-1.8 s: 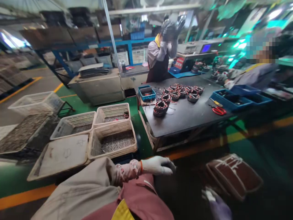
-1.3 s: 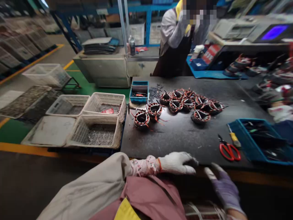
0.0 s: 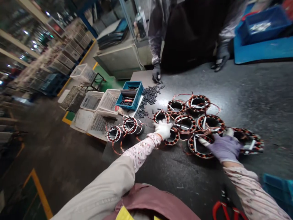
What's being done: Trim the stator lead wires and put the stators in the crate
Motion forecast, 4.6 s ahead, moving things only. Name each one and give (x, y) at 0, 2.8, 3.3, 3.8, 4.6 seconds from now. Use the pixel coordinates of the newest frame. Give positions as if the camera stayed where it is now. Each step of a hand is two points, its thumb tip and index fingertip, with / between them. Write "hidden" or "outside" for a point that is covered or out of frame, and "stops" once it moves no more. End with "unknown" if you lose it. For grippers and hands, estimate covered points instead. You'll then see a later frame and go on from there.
copper-wound stator: (161, 119) (154, 134) stops
copper-wound stator: (170, 136) (164, 158) stops
copper-wound stator: (201, 145) (186, 176) stops
copper-wound stator: (246, 141) (218, 164) stops
left hand: (169, 134)/(171, 126) (169, 189)/(173, 194) (167, 181)/(169, 188) (165, 179)/(168, 185) (162, 175)/(167, 181)
right hand: (199, 138)/(211, 134) (220, 163)/(233, 167) (219, 158)/(233, 163) (206, 134)/(214, 133) (181, 127)/(189, 126)

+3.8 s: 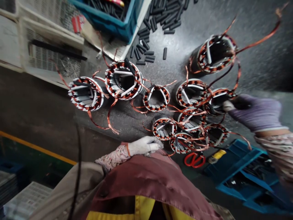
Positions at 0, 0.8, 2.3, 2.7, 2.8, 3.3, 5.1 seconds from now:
left hand: (161, 148)/(160, 148) (158, 143)/(159, 144) (159, 146)/(162, 146) (154, 144)/(158, 144) (151, 144)/(156, 144) (151, 142)/(153, 144) (152, 144)/(154, 145)
right hand: (223, 106)/(232, 106) (203, 95)/(211, 94) (185, 107)/(195, 106) (166, 99)/(172, 96) (165, 99)/(172, 96) (211, 124)/(221, 128) (211, 162)/(219, 167)

